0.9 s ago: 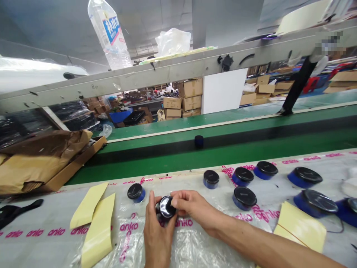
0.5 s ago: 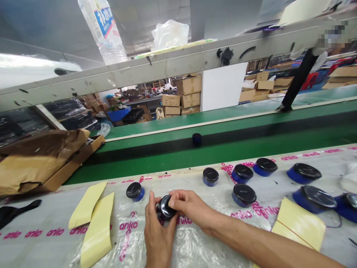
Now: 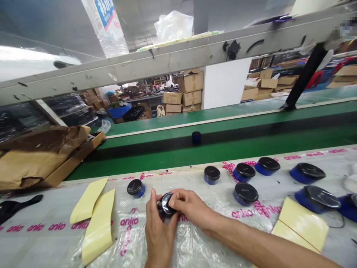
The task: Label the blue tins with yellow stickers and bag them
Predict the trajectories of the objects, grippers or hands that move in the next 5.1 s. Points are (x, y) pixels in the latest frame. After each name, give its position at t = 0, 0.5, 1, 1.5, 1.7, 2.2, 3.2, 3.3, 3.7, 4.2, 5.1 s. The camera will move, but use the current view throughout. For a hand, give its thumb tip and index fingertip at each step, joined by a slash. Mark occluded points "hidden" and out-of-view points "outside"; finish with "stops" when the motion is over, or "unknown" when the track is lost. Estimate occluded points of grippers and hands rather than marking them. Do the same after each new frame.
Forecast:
blue tin with black lid: (167, 205) (166, 205) (166, 206) (169, 206) (169, 207) (169, 207) (151, 196) stops
blue tin with black lid: (196, 137) (196, 137) (196, 137) (196, 137) (196, 137) (196, 137) (182, 138) (181, 139) (172, 166) (216, 223) (234, 204)
right hand: (169, 204)/(175, 208) (169, 203)/(173, 208) (171, 203)/(172, 205) (170, 199)/(173, 195) (173, 195)/(173, 198) (175, 187)/(174, 195) (179, 137)/(181, 133) (177, 137)/(179, 134) (170, 160)/(171, 163) (203, 196)/(191, 202) (213, 192)/(205, 195)

